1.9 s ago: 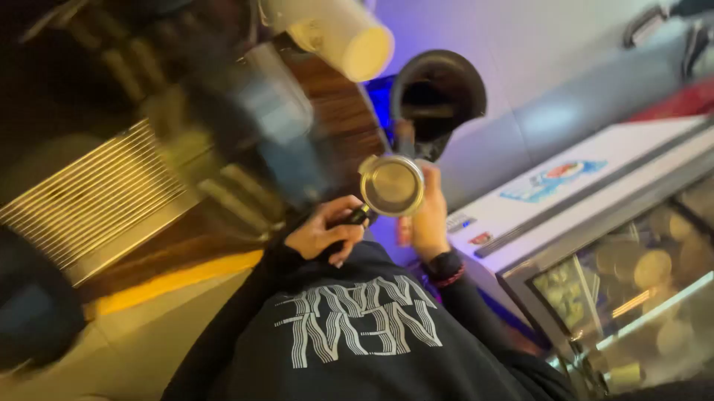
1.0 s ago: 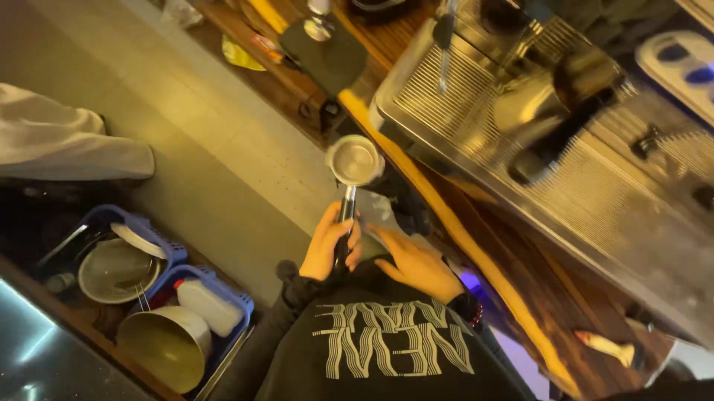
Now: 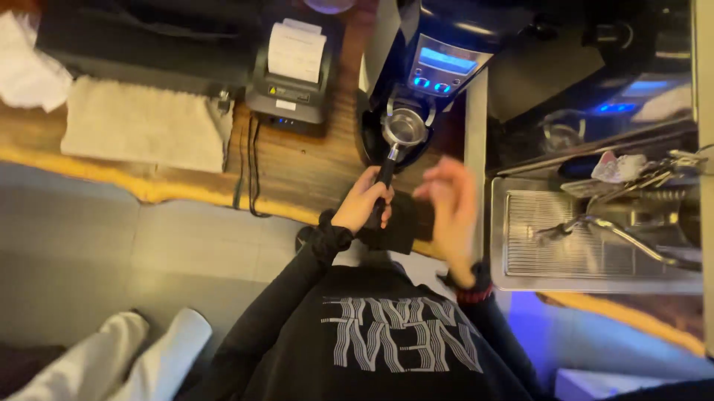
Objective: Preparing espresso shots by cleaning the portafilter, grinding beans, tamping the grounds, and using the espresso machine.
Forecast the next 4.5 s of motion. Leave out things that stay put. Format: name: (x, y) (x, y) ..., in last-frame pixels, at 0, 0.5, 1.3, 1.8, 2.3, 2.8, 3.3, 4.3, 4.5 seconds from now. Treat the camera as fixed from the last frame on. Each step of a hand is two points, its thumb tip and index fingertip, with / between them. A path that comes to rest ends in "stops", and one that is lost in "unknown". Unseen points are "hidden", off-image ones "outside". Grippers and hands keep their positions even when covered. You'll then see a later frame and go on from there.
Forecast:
metal portafilter with black handle: (400, 136) (405, 120) stops
beige cleaning cloth: (147, 124) (147, 124) (147, 124) (147, 124) (147, 124) (148, 123) (246, 159) (247, 181) (244, 171)
left hand: (386, 191)/(392, 177) (384, 166)/(387, 159) (390, 160)/(396, 159) (396, 161)/(405, 155) (393, 160)/(404, 164) (216, 145)/(198, 110) (277, 195)/(282, 161) (299, 196)/(285, 160) (286, 183)/(282, 158)
right hand: (435, 185)/(443, 165) (439, 85)/(464, 99) (358, 211)/(380, 170) (368, 212)/(380, 193) (377, 203)/(374, 194) (384, 193)/(376, 206) (377, 189)/(371, 203) stops

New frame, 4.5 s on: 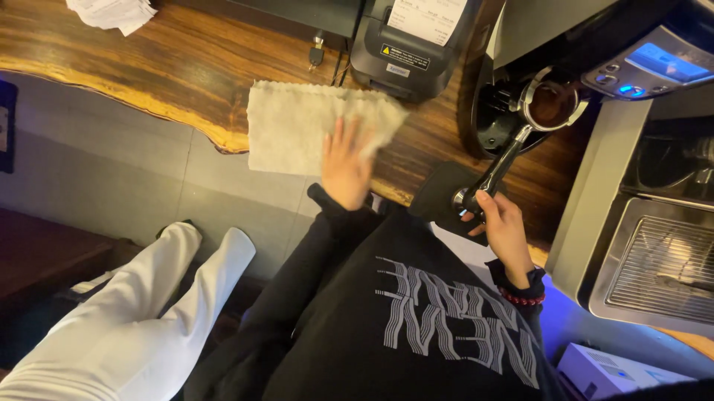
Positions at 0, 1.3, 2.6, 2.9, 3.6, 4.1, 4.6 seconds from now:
beige cleaning cloth: (319, 128) (248, 84) (218, 78) stops
steel coffee tamper: (463, 199) (463, 199) (478, 212) (474, 210) (467, 213) hidden hidden
left hand: (370, 156)/(372, 129) (317, 119)/(303, 86) (499, 167)/(495, 174) (499, 162)/(490, 168) (510, 159)/(500, 180) (509, 160)/(499, 182) (503, 162)/(490, 184)
right hand: (481, 193)/(468, 200) (487, 195)/(472, 202) (518, 194)/(479, 202) (507, 181)/(480, 198) (495, 185)/(478, 199) (501, 183)/(478, 198) (505, 181)/(477, 198)

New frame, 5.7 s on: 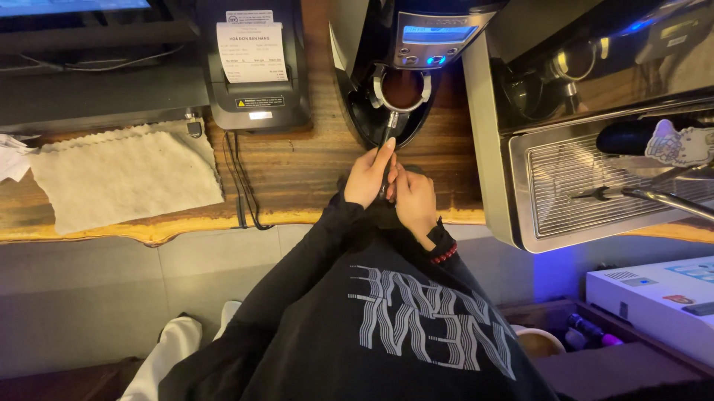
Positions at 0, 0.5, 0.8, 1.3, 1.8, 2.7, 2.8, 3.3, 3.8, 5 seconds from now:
metal portafilter with black handle: (399, 98) (399, 98) (398, 97) (398, 99) (399, 97) (391, 150) (384, 177) (367, 246) (376, 240) (374, 240)
steel coffee tamper: hidden hidden hidden hidden (391, 199) (413, 192) (413, 197) (408, 197) (407, 195) (365, 246)
left hand: (389, 143)/(393, 165) (389, 143)/(393, 166) (388, 141)/(394, 165) (387, 142)/(392, 165) (385, 141)/(393, 163) (386, 194)/(398, 214) (381, 219)/(394, 241) (361, 277)/(368, 295) (370, 271)/(375, 289) (370, 267)/(373, 290)
right hand: (398, 166)/(389, 187) (400, 169)/(391, 187) (398, 169)/(390, 187) (399, 168)/(390, 185) (396, 165)/(388, 186) (414, 170)/(415, 184) (411, 173)/(411, 190) (404, 170)/(411, 192) (405, 167)/(409, 188) (356, 226)/(374, 244)

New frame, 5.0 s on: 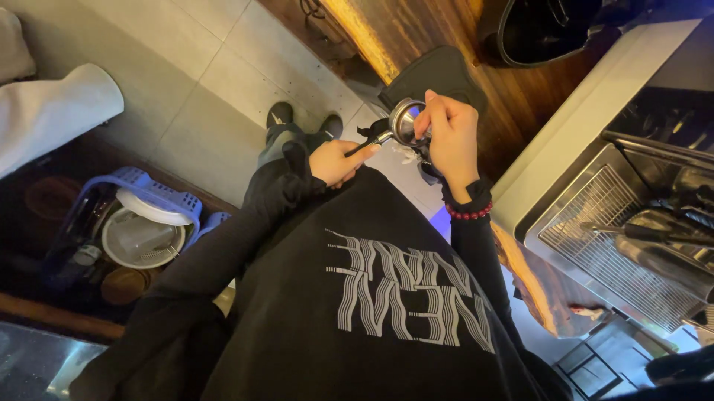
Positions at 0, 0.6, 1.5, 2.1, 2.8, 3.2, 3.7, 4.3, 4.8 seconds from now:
steel coffee tamper: (415, 121) (412, 121) (463, 102) (426, 162) (426, 136) (414, 126) (422, 133) (421, 129) (409, 118)
left hand: (375, 149)/(351, 172) (374, 149)/(353, 164) (375, 148)/(351, 172) (374, 149)/(352, 174) (378, 148)/(354, 173) (377, 148)/(355, 173) (378, 149)/(354, 173) (377, 148)/(363, 165) (378, 147)/(358, 155)
right hand: (432, 92)/(423, 128) (431, 91)/(420, 125) (496, 96)/(466, 115) (467, 153)/(445, 174) (441, 110)/(437, 137) (416, 95)/(419, 130) (429, 151)/(441, 125) (449, 100)/(446, 112) (417, 86)/(422, 134)

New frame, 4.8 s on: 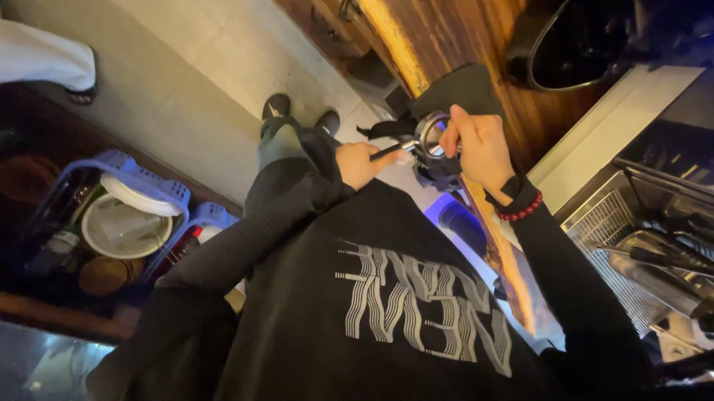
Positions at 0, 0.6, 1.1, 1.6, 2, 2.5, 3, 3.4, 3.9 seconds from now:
metal portafilter with black handle: (427, 137) (431, 138) (431, 138) (430, 134) (430, 135) (433, 123) (432, 136) stops
steel coffee tamper: (442, 135) (437, 126) (435, 123) (447, 128) (485, 137) (407, 154) (474, 157) (483, 144) (450, 139)
left hand: (400, 157)/(375, 161) (402, 158)/(377, 164) (405, 157)/(377, 165) (401, 153)/(375, 167) (397, 151)/(368, 162) (380, 152)/(365, 159) (403, 150)/(372, 171) stops
right hand: (454, 106)/(451, 150) (457, 95)/(451, 141) (452, 96)/(450, 140) (485, 91)/(464, 134) (538, 137)/(496, 152) (453, 116)/(430, 160) (520, 166)/(487, 173) (531, 118)/(496, 151) (473, 102)/(454, 142)

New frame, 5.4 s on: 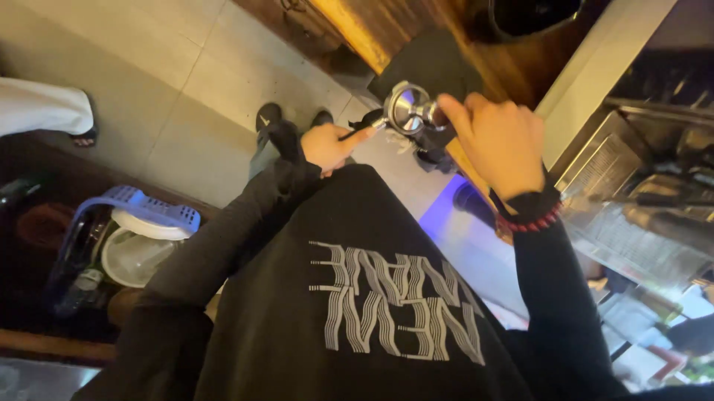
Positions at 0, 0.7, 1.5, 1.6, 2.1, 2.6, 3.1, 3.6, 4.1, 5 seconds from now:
steel coffee tamper: (418, 111) (416, 109) (402, 101) (400, 99) (404, 101) (459, 94) (392, 128) (470, 121) (437, 134) (414, 112)
left hand: (372, 131)/(352, 157) (373, 129)/(355, 147) (375, 133)/(353, 143) (375, 132)/(351, 143) (371, 131)/(358, 141) (372, 133)/(358, 154) (370, 134)/(348, 159) (375, 134)/(355, 155) (374, 133)/(353, 157) (372, 133)/(357, 153)
right hand: (451, 126)/(460, 102) (424, 125)/(449, 106) (403, 77)/(411, 115) (399, 88)/(409, 109) (406, 63)/(410, 101) (484, 83)/(464, 108) (420, 117)/(415, 143) (492, 118)/(471, 135) (464, 112)/(457, 135) (428, 138)/(427, 106)

